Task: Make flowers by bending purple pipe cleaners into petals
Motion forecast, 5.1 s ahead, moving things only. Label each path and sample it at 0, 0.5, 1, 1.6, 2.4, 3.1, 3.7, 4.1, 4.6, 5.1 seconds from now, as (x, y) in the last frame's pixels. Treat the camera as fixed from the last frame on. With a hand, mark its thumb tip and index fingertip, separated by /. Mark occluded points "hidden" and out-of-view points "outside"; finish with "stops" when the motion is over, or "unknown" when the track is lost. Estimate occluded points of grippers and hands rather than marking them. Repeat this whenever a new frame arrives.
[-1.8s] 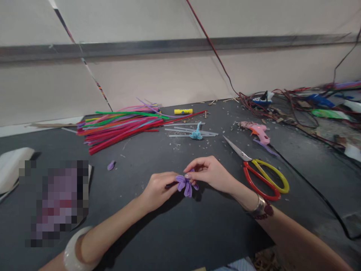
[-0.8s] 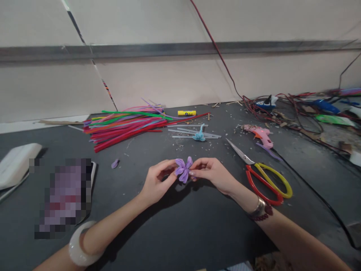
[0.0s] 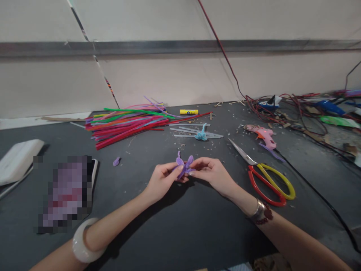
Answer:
left hand: (185, 169)/(190, 171) (187, 173)/(190, 166) (186, 170)/(187, 167) (187, 173)/(186, 172) (180, 166)/(182, 167) (180, 166)/(185, 162) (183, 169)/(188, 165) (185, 170)/(188, 167) stops
right hand: (190, 175)/(190, 168) (191, 171)/(191, 166) (190, 172)/(185, 172) (189, 172)/(186, 176) (188, 173)/(183, 170) (192, 171)/(188, 174) (193, 171)/(188, 170) (196, 168)/(193, 163) (195, 171)/(194, 172) (194, 171)/(191, 166)

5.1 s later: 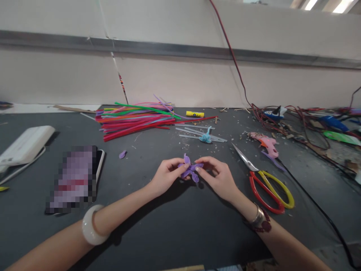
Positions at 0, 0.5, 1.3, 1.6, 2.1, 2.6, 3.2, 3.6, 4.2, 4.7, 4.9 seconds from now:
right hand: (198, 170)/(196, 165) (193, 172)/(195, 171) (195, 173)/(194, 173) (195, 173)/(194, 174) (196, 172)/(196, 175) (196, 168)/(195, 166) (193, 170)/(192, 168) (194, 170)/(188, 164) (192, 167)/(191, 172) stops

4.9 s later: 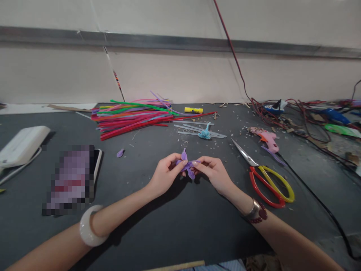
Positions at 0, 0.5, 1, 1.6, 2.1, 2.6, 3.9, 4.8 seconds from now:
purple pipe cleaner flower: (187, 164) (185, 159) (185, 161) (190, 162) (190, 160) (192, 161) (200, 162) (200, 157)
left hand: (187, 162)/(188, 164) (185, 159)/(186, 159) (188, 163)/(189, 167) (189, 165)/(190, 158) (187, 165)/(188, 156) (185, 162)/(185, 150) (183, 165)/(189, 155) (197, 188)/(196, 191)
right hand: (193, 163)/(192, 167) (189, 170)/(187, 163) (191, 169)/(189, 167) (196, 162)/(193, 158) (197, 162)/(192, 158) (195, 164)/(192, 168) (203, 164)/(197, 166) (195, 166)/(193, 166)

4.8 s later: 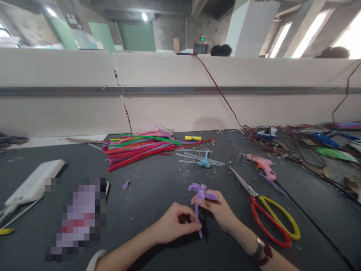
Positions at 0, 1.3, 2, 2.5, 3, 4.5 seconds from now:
purple pipe cleaner flower: (201, 194) (94, 142) (94, 142) (94, 142) (94, 142) hidden
long purple pipe cleaner: hidden hidden (176, 134) (190, 156) (168, 222) (212, 221)
left hand: (200, 224)/(200, 227) (142, 151)/(148, 150) (166, 132)/(165, 133) (174, 156)/(173, 157) (171, 223)/(177, 223) unknown
right hand: (197, 201)/(195, 199) (190, 214)/(188, 215) (190, 213)/(188, 215) (221, 182)/(209, 169) (197, 202)/(189, 204) (209, 202)/(204, 197)

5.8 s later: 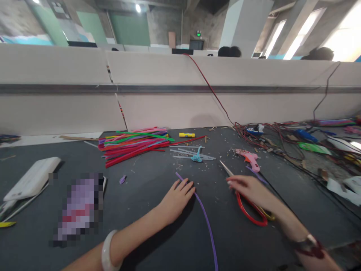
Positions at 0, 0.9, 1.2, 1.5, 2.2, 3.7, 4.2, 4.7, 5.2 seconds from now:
long purple pipe cleaner: (206, 218) (203, 215) (198, 215) (203, 215) (208, 213) (174, 222) stops
left hand: (182, 204)/(198, 192) (178, 180)/(182, 176) (180, 179)/(184, 177) (186, 184)/(188, 186) (186, 184)/(188, 185) (189, 185)/(192, 190) (188, 182)/(190, 182) stops
right hand: (237, 181)/(231, 180) (186, 184)/(185, 189) (187, 186)/(186, 188) (190, 182)/(187, 183) (191, 180)/(187, 180) (191, 178)/(188, 177) stops

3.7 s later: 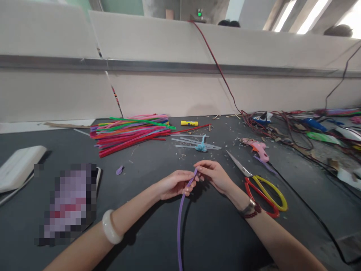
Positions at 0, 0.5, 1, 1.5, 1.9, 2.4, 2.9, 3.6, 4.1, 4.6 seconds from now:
long purple pipe cleaner: (180, 217) (177, 213) (177, 214) (177, 215) (185, 212) (177, 211) (167, 214) (166, 219) (154, 219) (156, 201)
left hand: (196, 176)/(198, 181) (194, 173)/(195, 172) (194, 175)/(195, 174) (193, 173)/(195, 175) (193, 169)/(196, 173) (194, 172)/(196, 177) (193, 174)/(193, 174) (193, 179)/(196, 170) (193, 175)/(196, 180) (196, 176)/(199, 179)

